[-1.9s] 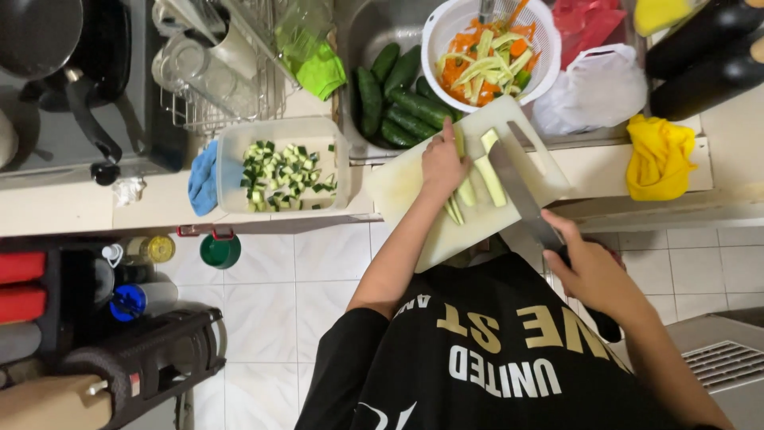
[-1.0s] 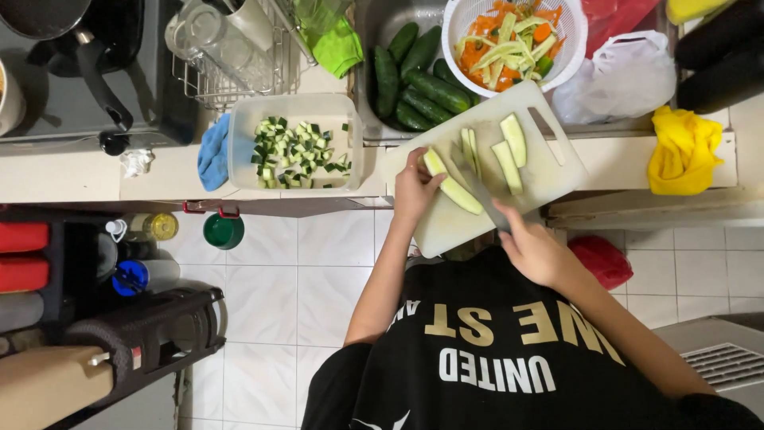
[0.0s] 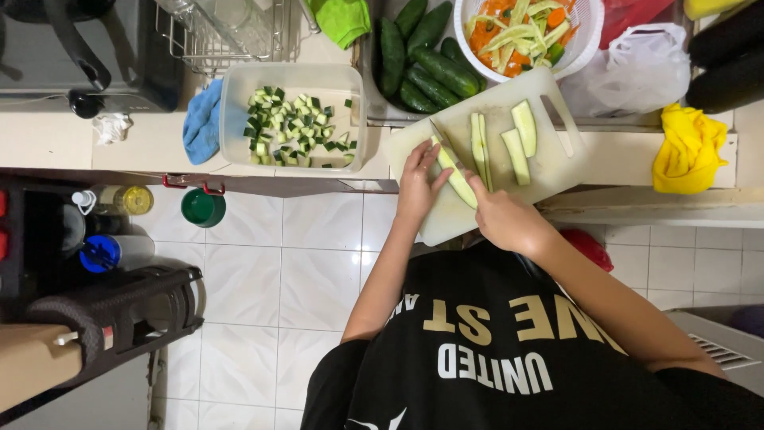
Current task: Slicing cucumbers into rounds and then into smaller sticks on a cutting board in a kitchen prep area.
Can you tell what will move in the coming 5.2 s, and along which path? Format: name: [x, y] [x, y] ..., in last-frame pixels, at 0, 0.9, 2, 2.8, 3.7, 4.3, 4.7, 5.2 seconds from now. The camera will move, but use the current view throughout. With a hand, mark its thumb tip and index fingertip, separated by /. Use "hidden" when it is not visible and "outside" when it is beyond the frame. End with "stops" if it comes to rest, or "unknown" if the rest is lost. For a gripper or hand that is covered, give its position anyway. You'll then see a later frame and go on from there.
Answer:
large knife with dark handle: [468, 177] [511, 233] [607, 201] [486, 197] [470, 197] [606, 207] [637, 198] [550, 197]
long peeled cucumber strip: [455, 172] [454, 174] [475, 149] stops
short peeled cucumber piece: [516, 156] [516, 156] [511, 143] [448, 169] [446, 169] [466, 163] [461, 152] [461, 152]
short thick cucumber piece: [525, 128] [525, 128] [525, 128] [525, 128] [525, 128] [525, 128] [551, 116] [440, 157]
pair of thin cucumber strips: [480, 148] [480, 148] [503, 123] [495, 139] stops
left hand: [453, 169]/[438, 145] [451, 168]/[435, 144] [527, 158]/[513, 114] [447, 174]/[440, 149] [445, 176]/[435, 155] [468, 167]/[463, 149] [554, 135]/[558, 88] [443, 159]/[429, 130]
right hand: [480, 211]/[470, 189] [554, 288]/[525, 243] [612, 235]/[614, 194] [495, 225]/[485, 199] [480, 228]/[480, 213] [610, 237]/[614, 196] [637, 225]/[645, 185] [563, 235]/[558, 201]

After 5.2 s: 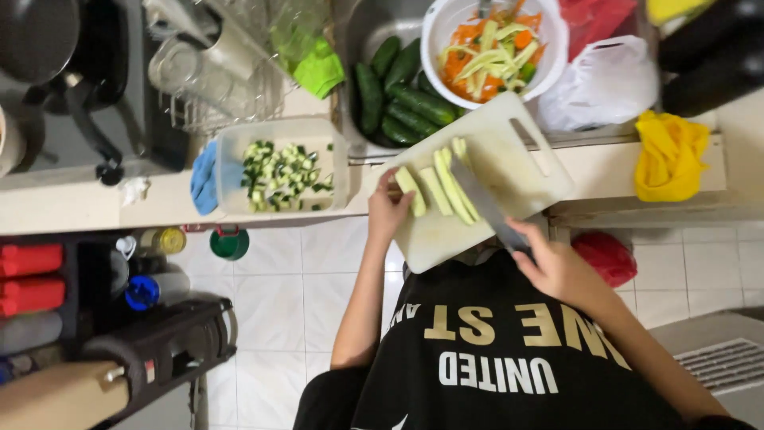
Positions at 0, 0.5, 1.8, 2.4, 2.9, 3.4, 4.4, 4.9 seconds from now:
large knife with dark handle: [501, 227] [425, 227] [465, 269] [572, 215] [558, 147] [547, 151] [567, 113] [565, 88]
left hand: [411, 194]/[396, 168] [413, 208]/[394, 185] [410, 213]/[399, 190] [482, 186]/[470, 166] [470, 186]/[459, 168] [463, 190]/[452, 175] [439, 168]/[427, 166] [431, 148]/[426, 142]
right hand: [517, 263]/[510, 231] [439, 255]/[430, 230] [491, 308]/[482, 281] [598, 230]/[587, 228] [574, 150]/[577, 145] [559, 148]/[562, 148] [586, 115]/[588, 112] [586, 92]/[591, 90]

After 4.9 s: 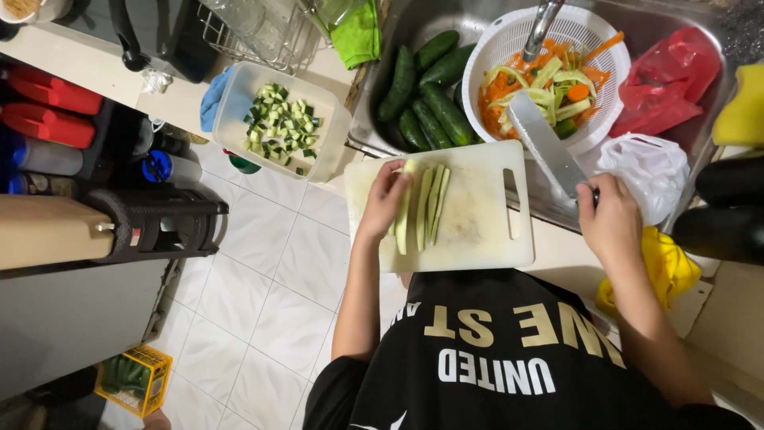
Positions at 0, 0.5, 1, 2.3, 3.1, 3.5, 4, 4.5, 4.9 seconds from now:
large knife with dark handle: [567, 173] [526, 219] [520, 241] [535, 199] [563, 161] [561, 148] [550, 145] [549, 147] [558, 146]
long peeled cucumber strip: [405, 205] [451, 181] [478, 177] [515, 192] [511, 194] [485, 206] [468, 219] [463, 256] [463, 256]
left hand: [406, 174]/[408, 165] [444, 140]/[463, 123] [466, 137]/[479, 117] [487, 143]/[501, 127] [496, 150]/[520, 135] [482, 170]/[500, 158] [470, 189]/[471, 185] [430, 200]/[421, 172] [432, 203]/[422, 171]
right hand: [584, 188]/[590, 188] [539, 242]/[556, 233] [530, 260]/[562, 250] [536, 218]/[571, 214] [562, 175]/[583, 185] [564, 164]/[571, 157] [557, 163]/[562, 158] [562, 158]/[559, 158] [570, 153]/[567, 149]

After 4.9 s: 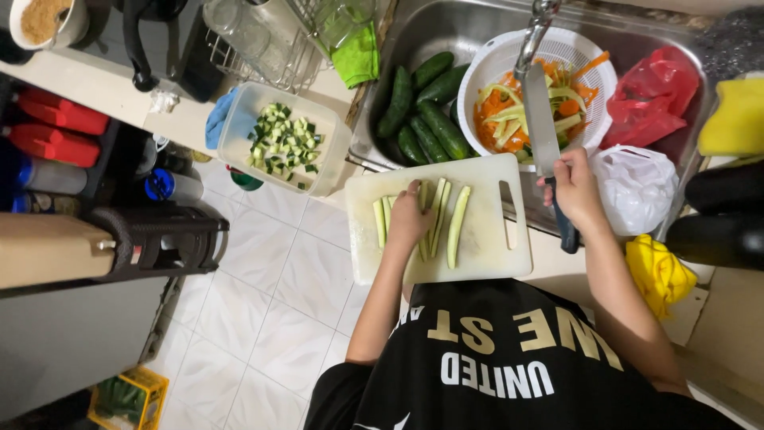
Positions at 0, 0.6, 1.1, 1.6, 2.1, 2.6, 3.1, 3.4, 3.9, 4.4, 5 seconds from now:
large knife with dark handle: [548, 158] [541, 172] [497, 243] [509, 218] [513, 214] [518, 219] [523, 201] [521, 195] [540, 177] [566, 168] [573, 178]
long peeled cucumber strip: [424, 217] [429, 187] [458, 183] [470, 198] [475, 201] [479, 203] [482, 209] [478, 204] [491, 193] [488, 161] [505, 151]
left hand: [429, 213]/[419, 183] [427, 154]/[441, 127] [419, 143]/[462, 123] [418, 158]/[469, 139] [417, 161]/[469, 141] [419, 161]/[476, 142] [428, 164]/[486, 148] [428, 167]/[486, 147] [492, 198]/[493, 155] [483, 167]/[498, 129] [508, 146]/[520, 137]
right hand: [559, 163]/[557, 161] [554, 187]/[552, 191] [502, 257]/[529, 248] [508, 240]/[540, 231] [512, 234]/[544, 227] [514, 236]/[549, 230] [518, 215]/[552, 217] [518, 209]/[550, 213] [534, 190]/[558, 200] [565, 178]/[571, 170] [572, 181]/[585, 162]

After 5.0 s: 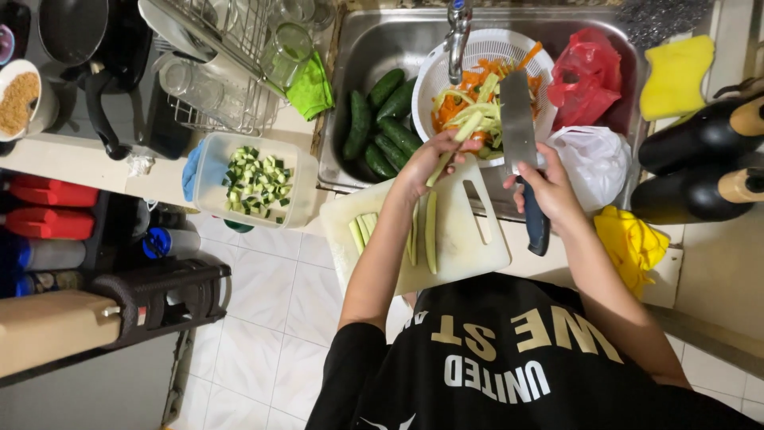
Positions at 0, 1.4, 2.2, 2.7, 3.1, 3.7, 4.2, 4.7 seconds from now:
large knife with dark handle: [523, 161] [503, 150] [497, 141] [505, 125] [514, 176] [559, 226] [494, 212] [480, 238]
long peeled cucumber strip: [452, 149] hidden hidden hidden [432, 163] [355, 222] [360, 249] [373, 225]
left hand: [458, 143]/[468, 133] [429, 134]/[427, 131] [435, 114]/[434, 114] [422, 127]/[422, 122] [433, 160]/[435, 148] [357, 217]/[359, 200] [373, 239]/[371, 217] [410, 236]/[396, 202]
right hand: [522, 165]/[531, 145] [502, 143]/[489, 129] [491, 134]/[480, 122] [503, 119]/[499, 98] [517, 168]/[510, 162] [569, 220]/[550, 207] [491, 222]/[508, 186] [477, 252]/[497, 217]

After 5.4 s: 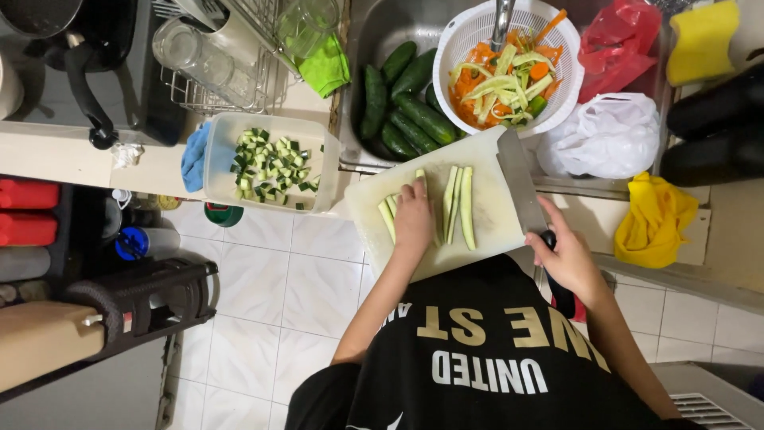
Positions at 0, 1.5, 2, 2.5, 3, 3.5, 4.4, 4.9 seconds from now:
large knife with dark handle: [531, 215] [555, 175] [538, 166] [533, 144] [544, 113] [533, 109] [580, 188] [546, 189]
long peeled cucumber strip: [467, 208] [493, 179] [490, 149] [491, 144] [482, 172] [473, 188] [466, 194] [470, 201]
long peeled cucumber strip: [425, 205] [450, 189] [450, 189] [450, 189] [450, 189] [450, 189] [444, 190] [461, 184]
pair of thin cucumber strips: [452, 204] [452, 204] [452, 204] [452, 204] [452, 204] [452, 204] [455, 191] [468, 192]
left hand: [431, 203]/[419, 183] [498, 178]/[507, 161] [479, 158]/[494, 153] [482, 152]/[489, 135] [479, 172]/[482, 153] [475, 211]/[464, 186] [472, 212]/[438, 185] [463, 215]/[461, 193]
right hand: [531, 238]/[539, 200] [569, 201]/[581, 186] [546, 183]/[560, 172] [540, 160]/[555, 151] [550, 118]/[550, 117] [541, 125]/[544, 123] [593, 182]/[579, 172] [560, 219]/[560, 199]

